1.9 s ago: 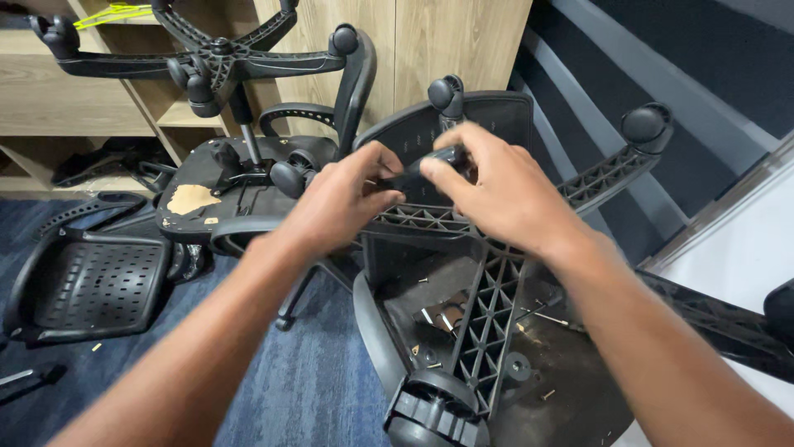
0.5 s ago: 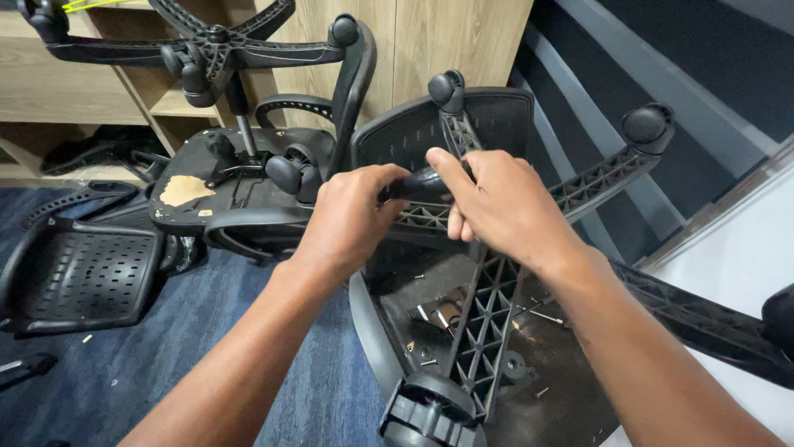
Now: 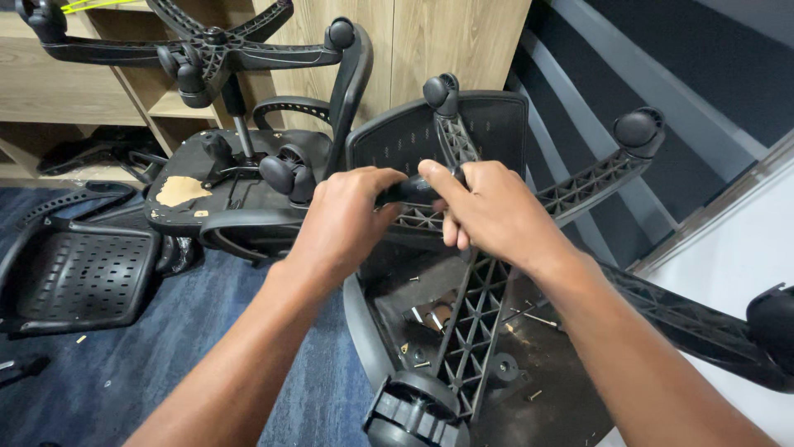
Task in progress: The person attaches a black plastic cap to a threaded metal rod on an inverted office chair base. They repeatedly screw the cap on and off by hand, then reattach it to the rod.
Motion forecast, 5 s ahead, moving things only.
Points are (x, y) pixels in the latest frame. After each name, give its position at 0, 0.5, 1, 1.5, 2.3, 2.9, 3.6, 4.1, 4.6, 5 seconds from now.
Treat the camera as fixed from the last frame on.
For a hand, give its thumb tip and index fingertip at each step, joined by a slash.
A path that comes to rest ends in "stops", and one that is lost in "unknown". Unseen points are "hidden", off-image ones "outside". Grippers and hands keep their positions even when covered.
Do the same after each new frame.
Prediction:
black-handled screwdriver: (416, 190) (412, 181) (419, 173) (406, 187) (402, 169) (399, 167) (391, 164) (399, 160) stops
left hand: (393, 210)/(397, 178) (394, 203)/(400, 172) (394, 200)/(399, 174) (391, 213)/(393, 178) (379, 198)/(374, 168) (381, 198)/(377, 164) (376, 194)/(370, 157) (381, 194)/(377, 161) (383, 189)/(384, 155) (385, 191)/(388, 159)
right hand: (425, 172)/(440, 211) (427, 165)/(448, 203) (422, 175)/(423, 177) (425, 174)/(424, 184) (410, 183)/(398, 140) (413, 158)/(418, 167) (408, 158)/(415, 154) (402, 166)/(412, 141) (401, 172)/(398, 140) (404, 167)/(412, 142)

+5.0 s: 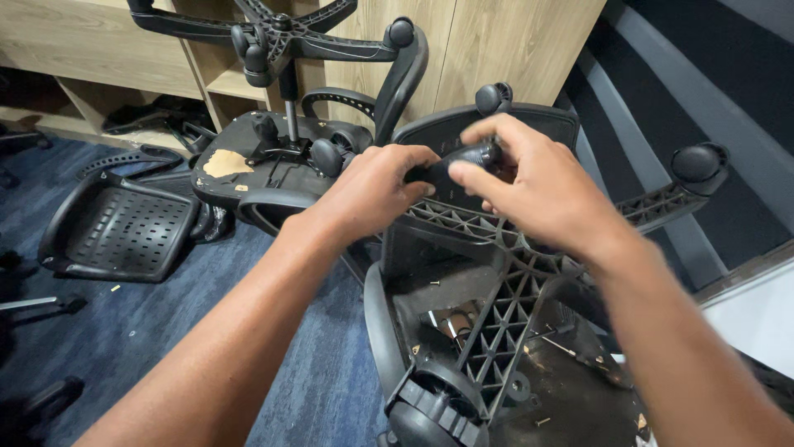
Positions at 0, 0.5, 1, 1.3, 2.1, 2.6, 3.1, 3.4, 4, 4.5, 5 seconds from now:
black-handled screwdriver: (454, 161) (461, 155) (450, 152) (457, 149) (449, 151) (429, 150) (433, 139) stops
left hand: (430, 193)/(436, 161) (431, 188)/(438, 152) (428, 188)/(438, 146) (428, 184)/(437, 145) (434, 188)/(423, 147) (428, 186)/(420, 146) (420, 175)/(420, 137) (429, 179)/(423, 134) (433, 179)/(422, 133) (433, 174)/(423, 129) (431, 177)/(430, 128)
right hand: (456, 172)/(466, 148) (458, 170)/(453, 135) (461, 153)/(458, 143) (456, 159)/(463, 129) (450, 152)/(469, 166) (437, 170)/(442, 126) (446, 153)/(469, 123) (450, 140)/(462, 133) (452, 138)/(465, 133) (446, 163)/(444, 121) (453, 153)/(442, 113)

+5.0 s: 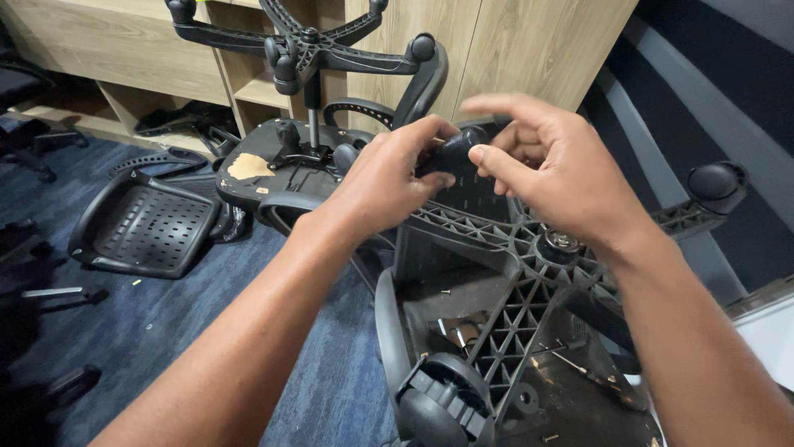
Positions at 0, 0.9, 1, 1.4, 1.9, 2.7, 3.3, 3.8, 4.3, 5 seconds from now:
black-handled screwdriver: (454, 150) (461, 149) (461, 154) (464, 156) (464, 153) (455, 157) (472, 158) (468, 156) (468, 158) (446, 169)
left hand: (452, 183)/(453, 136) (448, 186)/(445, 140) (450, 186)/(448, 143) (460, 189)/(451, 139) (458, 180)/(446, 140) (465, 186)/(452, 143) (469, 182)/(460, 139) (460, 186)/(448, 147) (456, 183)/(447, 143) (448, 203)/(447, 158)
right hand: (474, 159)/(465, 121) (462, 168)/(468, 126) (469, 171)/(459, 145) (468, 176)/(455, 136) (473, 172)/(458, 141) (471, 166)/(477, 139) (479, 180)/(468, 146) (469, 177)/(459, 140) (467, 173)/(457, 146) (456, 176)/(466, 163)

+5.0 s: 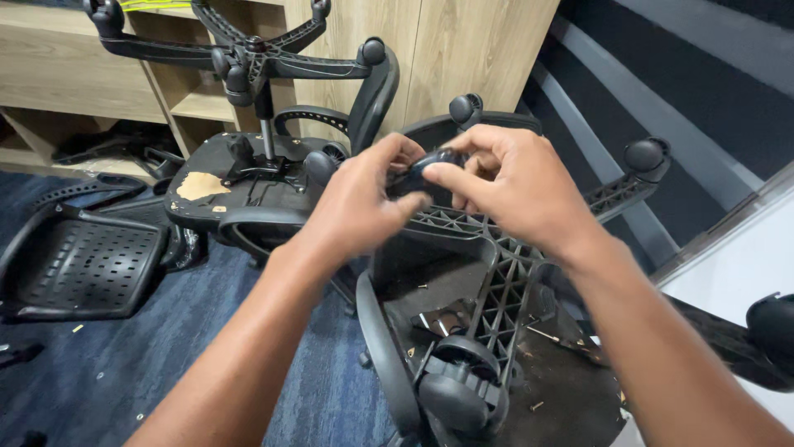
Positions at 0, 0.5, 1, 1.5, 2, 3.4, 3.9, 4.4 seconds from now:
black-handled screwdriver: (422, 170) (415, 191) (434, 195) (422, 191) (586, 168) (585, 216) (594, 210) (592, 215)
left hand: (427, 202)/(421, 160) (418, 213)/(408, 174) (430, 229)/(419, 186) (409, 211)/(408, 181) (554, 231)/(559, 209) (575, 227)/(564, 197) (578, 230)/(567, 204) (565, 235)/(559, 215)
right hand: (434, 175)/(439, 163) (412, 185)/(443, 192) (434, 196)/(469, 207) (409, 205)/(442, 205) (619, 133)/(622, 138) (615, 216)/(592, 188) (619, 217)/(608, 179) (622, 208)/(601, 184)

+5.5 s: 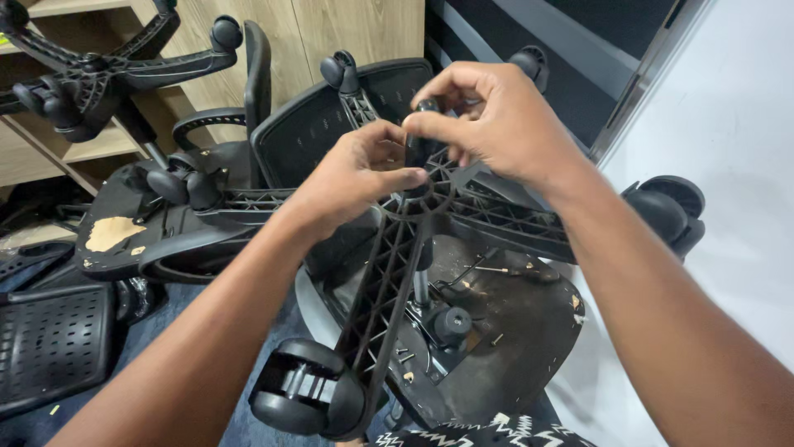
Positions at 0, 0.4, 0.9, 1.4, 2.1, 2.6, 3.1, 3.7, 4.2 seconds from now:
black-handled screwdriver: (418, 149) (413, 131) (395, 132) (370, 134) (391, 133) (397, 144) (372, 136) (394, 135) (391, 131)
left hand: (422, 178)/(414, 151) (416, 145)/(409, 126) (405, 151)/(389, 149) (389, 137)/(366, 145) (406, 151)/(383, 139) (410, 89)/(372, 91) (377, 88)/(365, 80) (394, 79)/(392, 72) (392, 77)/(387, 70)
right hand: (414, 124)/(418, 112) (420, 114)/(402, 85) (371, 101)/(384, 105) (366, 112)/(389, 106) (389, 93)/(372, 77) (374, 123)/(397, 113) (367, 143)/(373, 123) (387, 133)/(385, 125) (370, 145)/(376, 132)

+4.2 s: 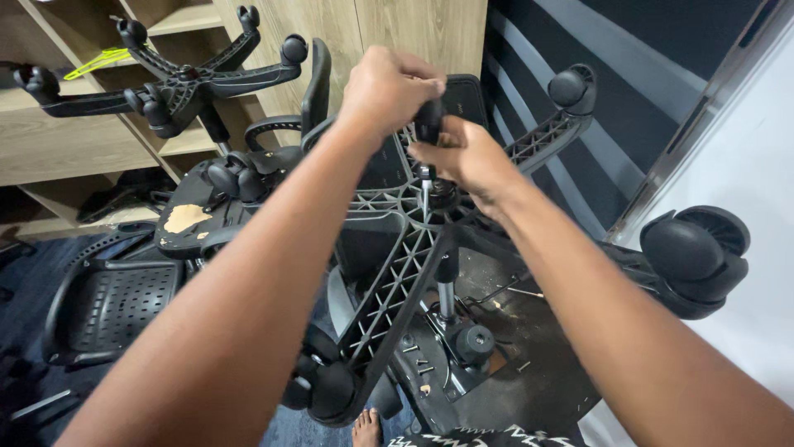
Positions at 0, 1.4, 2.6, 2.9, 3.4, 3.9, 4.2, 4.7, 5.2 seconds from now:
left hand: (434, 87)/(431, 80) (448, 96)/(432, 90) (447, 93)/(431, 71) (427, 94)/(438, 84) (414, 92)/(437, 78) (425, 96)/(445, 86) (448, 101)/(453, 79) (445, 101)/(446, 71) (433, 103)/(447, 75)
right hand: (405, 151)/(414, 139) (402, 156)/(425, 161) (407, 145)/(412, 123) (409, 150)/(413, 135) (416, 157)/(424, 139) (410, 154)/(412, 144) (407, 161)/(410, 142) (406, 166)/(406, 157) (404, 172)/(402, 154)

